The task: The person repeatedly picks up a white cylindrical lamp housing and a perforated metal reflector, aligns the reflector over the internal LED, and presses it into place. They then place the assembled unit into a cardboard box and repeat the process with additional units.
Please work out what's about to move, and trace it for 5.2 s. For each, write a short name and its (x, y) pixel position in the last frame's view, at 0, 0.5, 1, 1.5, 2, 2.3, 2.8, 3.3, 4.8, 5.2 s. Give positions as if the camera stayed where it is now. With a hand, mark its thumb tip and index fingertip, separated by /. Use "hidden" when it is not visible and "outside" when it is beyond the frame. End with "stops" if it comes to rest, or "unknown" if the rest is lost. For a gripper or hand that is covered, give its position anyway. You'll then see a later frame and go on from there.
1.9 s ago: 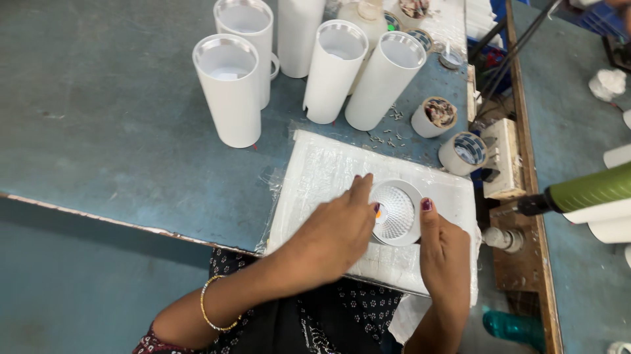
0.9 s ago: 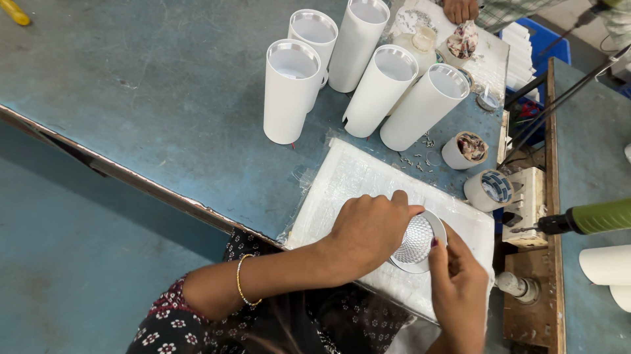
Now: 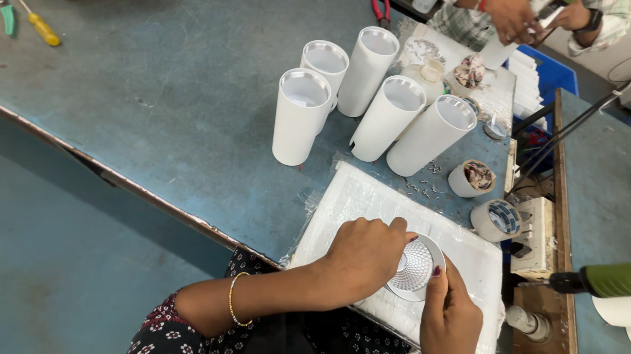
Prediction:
white cylindrical lamp housing with reflector: (412, 266) (428, 258) (449, 265) (402, 218) (405, 220) (416, 215) (423, 204) (421, 193) (206, 93) (208, 95)
left hand: (409, 243)/(391, 240) (410, 257)/(412, 229) (452, 234)/(455, 222) (390, 232)/(382, 194) (389, 204)/(395, 189) (409, 190)/(415, 182) (406, 194)/(398, 189) (428, 225)/(400, 160) (208, 101)/(177, 58) unknown
right hand: (439, 270)/(438, 253) (453, 261)/(450, 251) (468, 252)/(451, 257) (444, 227)/(433, 241) (421, 232)/(414, 232) (443, 208)/(422, 212) (452, 203)/(431, 215) (457, 199)/(431, 196) (354, 266)/(353, 258) (360, 275)/(368, 267)

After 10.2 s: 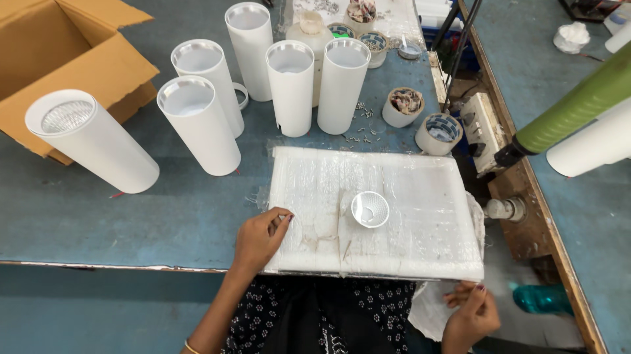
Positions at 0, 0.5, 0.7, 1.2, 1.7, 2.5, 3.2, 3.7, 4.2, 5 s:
white cylindrical lamp housing: (200, 126) (200, 126) (200, 126) (200, 126) (200, 126) (203, 125) (351, 229) (356, 241) (369, 253) (370, 259)
perforated metal reflector cone: (369, 209) (369, 209) (369, 209) (369, 209) (369, 209) (369, 209) (401, 213) (364, 213) (355, 212) (356, 219)
left hand: (285, 223)/(285, 220) (290, 211)/(290, 209) (291, 208)/(290, 207) (292, 206)/(291, 204) (289, 206)/(291, 205) (238, 130)/(169, 108) (357, 273)/(336, 196) (367, 289)/(347, 212) (372, 302)/(354, 223) (372, 309)/(354, 227)
right hand: (480, 289)/(461, 286) (405, 280)/(396, 286) (405, 291)/(399, 296) (397, 305)/(393, 306) (383, 281)/(379, 277) (392, 248)/(416, 206) (388, 231)/(408, 214) (367, 274)/(390, 219) (390, 269)/(385, 227) (400, 286)/(371, 237)

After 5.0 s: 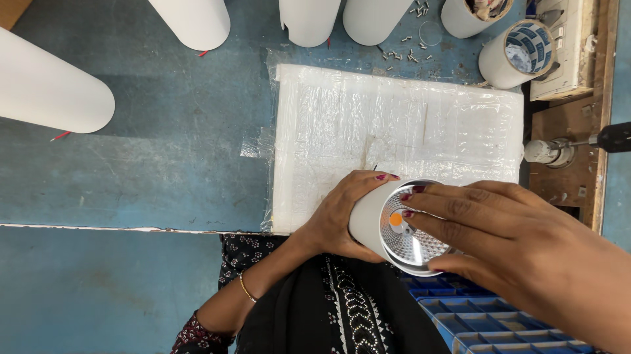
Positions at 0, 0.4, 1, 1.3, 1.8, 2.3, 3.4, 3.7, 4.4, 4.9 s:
white cylindrical lamp housing: (398, 225) (397, 226) (397, 223) (398, 223) (399, 219) (400, 213) (400, 214) (398, 199) (387, 168) (378, 155)
perforated metal reflector cone: (416, 231) (417, 230) (417, 226) (418, 228) (415, 232) (416, 223) (415, 219) (413, 217) (395, 167) (396, 146)
left hand: (387, 262)/(382, 182) (386, 261)/(383, 181) (388, 260)/(383, 179) (389, 259)/(383, 179) (392, 259)/(385, 176) (388, 254)/(383, 174) (386, 250)/(382, 174) (388, 241)/(381, 163) (362, 216)/(373, 129) outside
right hand: (439, 279)/(412, 217) (428, 275)/(410, 206) (440, 270)/(416, 202) (439, 272)/(411, 202) (451, 269)/(404, 228) (458, 251)/(419, 199) (430, 258)/(408, 195) (428, 242)/(420, 179) (351, 204)/(356, 187) (347, 199)/(353, 179)

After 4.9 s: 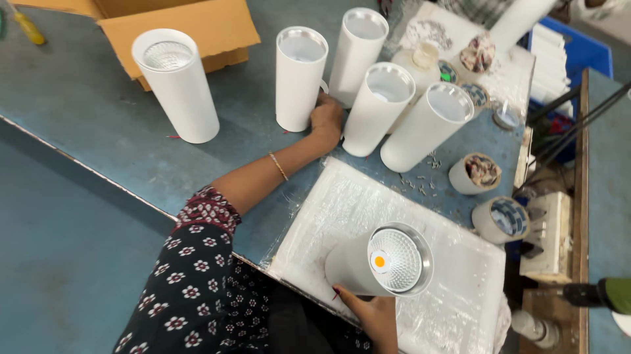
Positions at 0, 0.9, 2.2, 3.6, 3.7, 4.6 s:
white cylindrical lamp housing: (378, 263) (377, 259) (380, 286) (390, 290) (390, 289) (394, 276)
perforated metal reflector cone: (394, 260) (392, 260) (397, 296) (412, 295) (413, 294) (419, 278)
white retaining ring: (322, 89) (378, 173) (389, 245) (407, 262) stops
left hand: (329, 104)/(323, 83) (325, 221)/(384, 203) (355, 324)/(371, 247) (358, 322)/(375, 251) (359, 321)/(376, 252) (364, 321)/(379, 241)
right hand: (337, 292)/(348, 276) (474, 321)/(530, 250) (355, 314)/(401, 235) (403, 328)/(413, 242) (408, 332)/(414, 246) (403, 313)/(416, 231)

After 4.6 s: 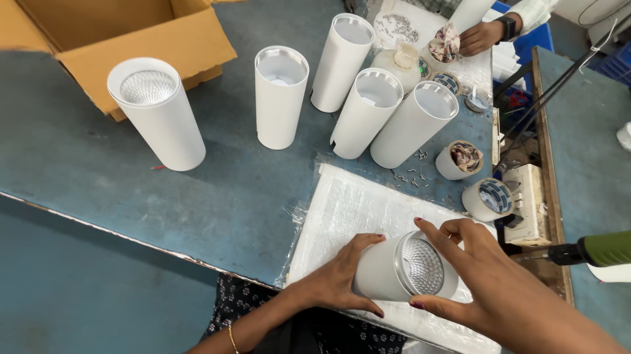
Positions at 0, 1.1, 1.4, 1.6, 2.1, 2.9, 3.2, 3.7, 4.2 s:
right hand: (419, 304)/(416, 224) (403, 288)/(424, 222) (398, 285)/(418, 224) (398, 291)/(416, 227) (404, 297)/(412, 225) (437, 307)/(397, 245) (436, 306)/(401, 234) (427, 297)/(404, 220) (401, 288)/(419, 222)

